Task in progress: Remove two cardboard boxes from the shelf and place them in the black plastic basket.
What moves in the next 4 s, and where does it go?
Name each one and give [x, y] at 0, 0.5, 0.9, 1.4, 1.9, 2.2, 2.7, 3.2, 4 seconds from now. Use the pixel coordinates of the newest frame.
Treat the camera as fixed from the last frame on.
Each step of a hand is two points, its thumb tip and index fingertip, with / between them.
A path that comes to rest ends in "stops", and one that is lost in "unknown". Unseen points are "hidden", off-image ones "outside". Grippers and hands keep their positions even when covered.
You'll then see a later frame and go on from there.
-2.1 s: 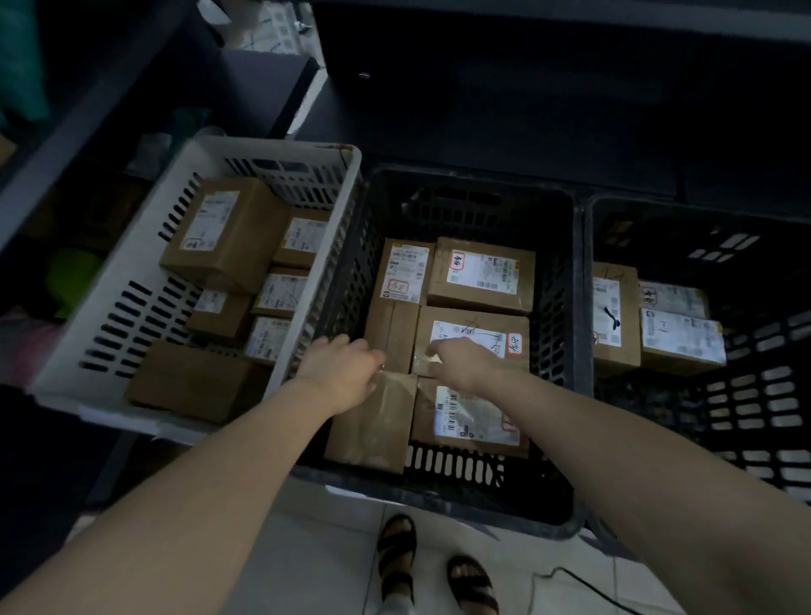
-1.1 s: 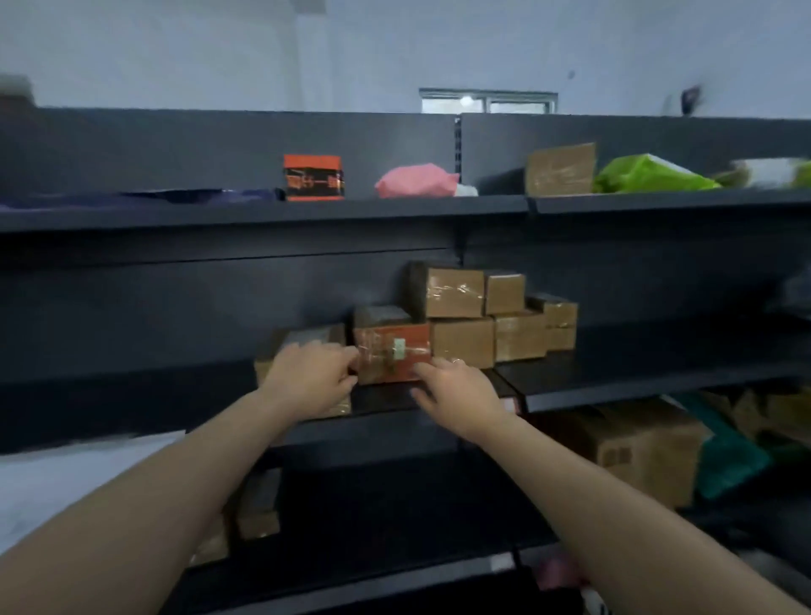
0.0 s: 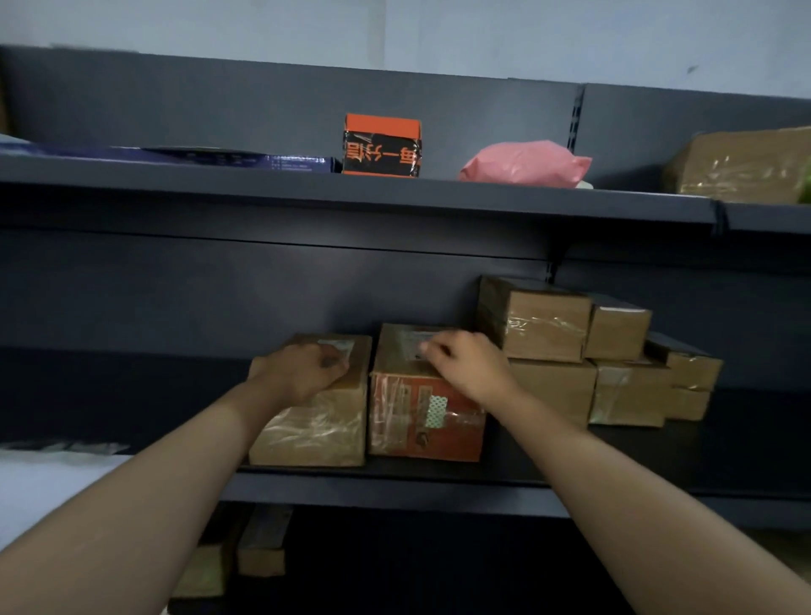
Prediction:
brown taped cardboard box: [317, 403] [294, 395] [300, 426] outside hidden hidden hidden hidden hidden
orange and brown cardboard box: [427, 393] [427, 376] [492, 394] outside hidden hidden hidden hidden hidden
left hand: [349, 360]/[343, 349] [284, 368]/[266, 369] [246, 386]/[249, 377] outside unknown
right hand: [421, 342]/[421, 341] [436, 367]/[441, 380] [518, 434]/[506, 449] unknown

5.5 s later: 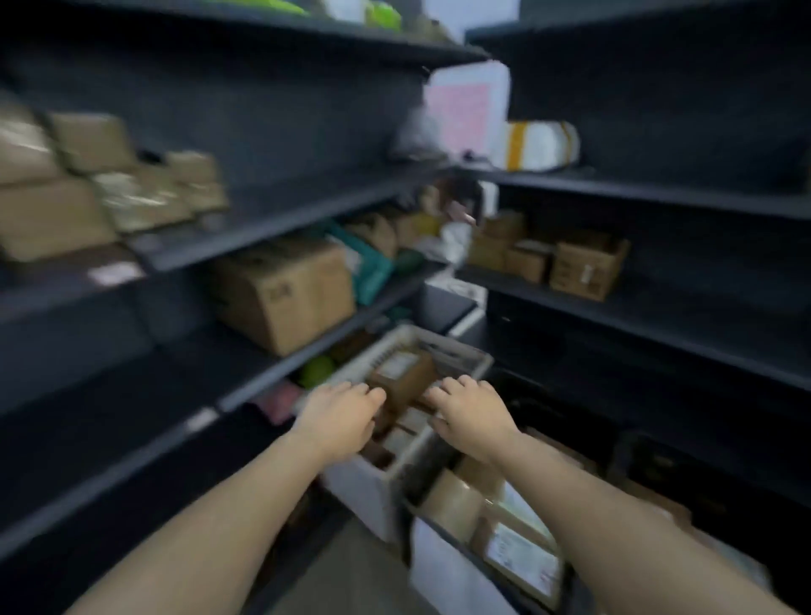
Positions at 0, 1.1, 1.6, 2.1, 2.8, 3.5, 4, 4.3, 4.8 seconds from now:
brown cardboard box with white label: [23, 145] outside outside outside outside outside outside outside outside
brown cardboard box marked 1-6: [51, 218] [51, 218] [51, 218] [51, 218] [51, 218] [51, 218] [51, 218] [51, 218] outside
left hand: [378, 410]/[379, 398] outside outside outside outside outside outside outside outside
right hand: [430, 413]/[428, 392] outside/[6, 90] outside outside outside outside outside outside outside

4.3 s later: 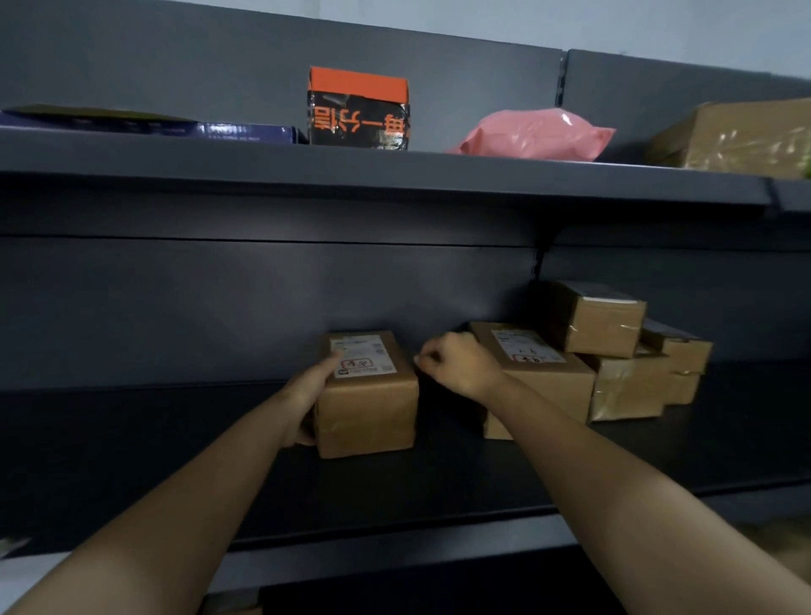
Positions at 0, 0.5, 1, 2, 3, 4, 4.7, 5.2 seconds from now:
brown cardboard box with white label: [366, 392] [402, 393] [409, 394] outside hidden hidden hidden hidden
brown cardboard box marked 1-6: [537, 375] [508, 397] [509, 389] outside hidden hidden hidden hidden
left hand: [343, 348]/[334, 379] [396, 366]/[381, 381] [407, 374]/[398, 385] outside unknown
right hand: [417, 354]/[421, 362] [487, 340]/[490, 358] [539, 364]/[550, 386] unknown

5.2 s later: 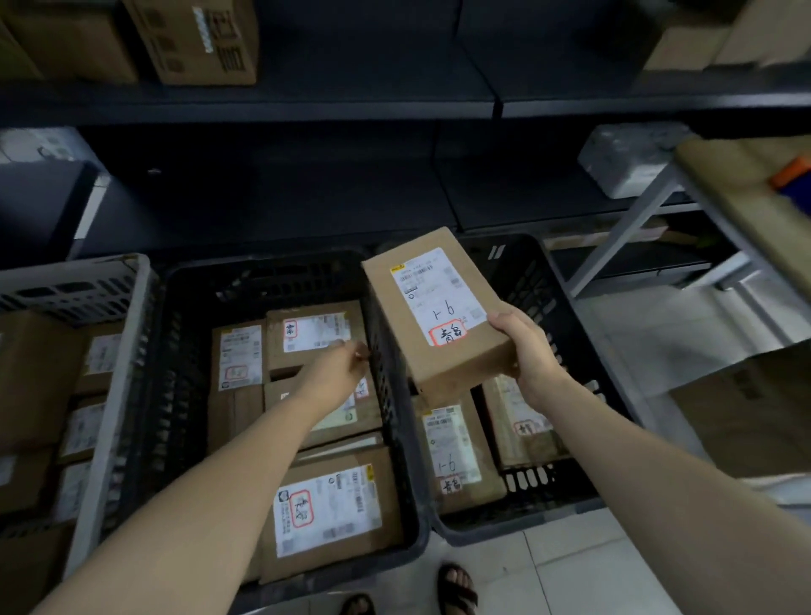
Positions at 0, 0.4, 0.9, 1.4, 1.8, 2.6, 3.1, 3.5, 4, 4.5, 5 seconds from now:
orange and brown cardboard box: [525, 418] [525, 418] [525, 418] [507, 408] [498, 413] [503, 406] [505, 410] [505, 410] hidden hidden hidden
brown cardboard box marked 1-6: [440, 314] [469, 385] [451, 429] [453, 436] [454, 440] [461, 449] [460, 426] stops
left hand: [364, 358]/[366, 355] [430, 344]/[432, 324] [461, 374]/[442, 346] [470, 367]/[452, 358] [471, 372]/[454, 366] [465, 382]/[448, 380] [445, 359]/[443, 353] [207, 372]/[201, 368] unknown
right hand: [484, 315]/[485, 306] [501, 393]/[497, 378] [487, 407]/[484, 405] [531, 396]/[523, 408] [522, 404]/[533, 419] [500, 403]/[502, 397] [496, 368]/[488, 359] [339, 319]/[327, 286] unknown

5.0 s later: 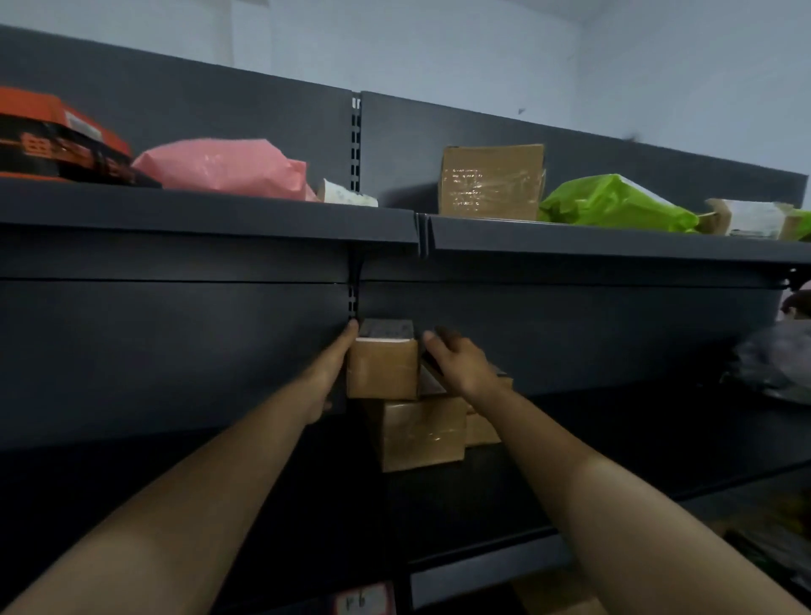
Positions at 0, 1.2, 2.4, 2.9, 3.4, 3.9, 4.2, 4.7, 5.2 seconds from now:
small cardboard box with white label: [383, 361] [281, 411] outside outside outside outside outside outside outside
taped cardboard box with green-white label: [421, 429] [372, 417] hidden outside outside outside outside outside outside
left hand: [358, 322]/[346, 346] [272, 423]/[264, 404] outside outside outside outside outside outside outside
right hand: [425, 329]/[432, 329] [385, 403]/[389, 403] unknown

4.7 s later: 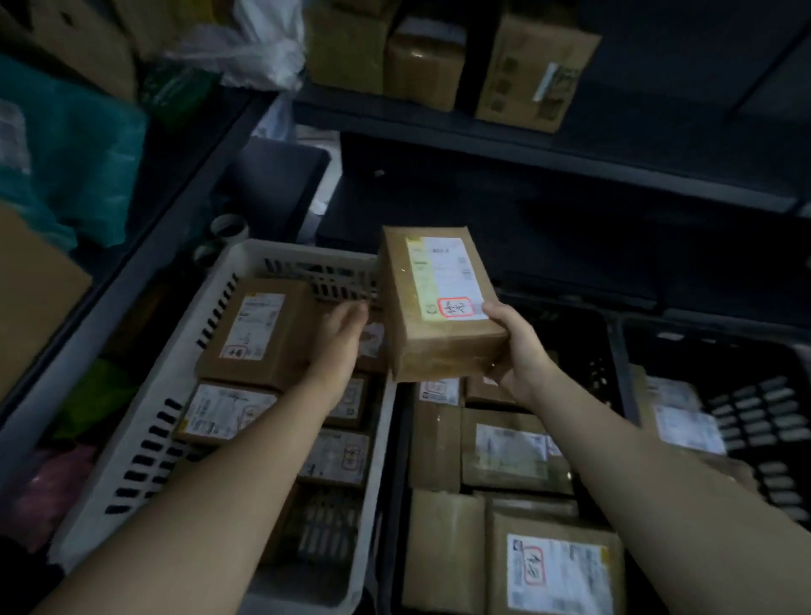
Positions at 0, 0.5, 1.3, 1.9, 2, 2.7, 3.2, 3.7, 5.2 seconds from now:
taped cardboard box with green-white label: [440, 302] [483, 412] [468, 435] [507, 589] hidden hidden hidden hidden hidden
left hand: [363, 300]/[373, 299] [447, 392]/[451, 363] [434, 465]/[444, 442] outside unknown
right hand: [479, 308]/[466, 306] [494, 431]/[504, 404] [489, 430]/[484, 412] [114, 600]/[119, 504] outside unknown

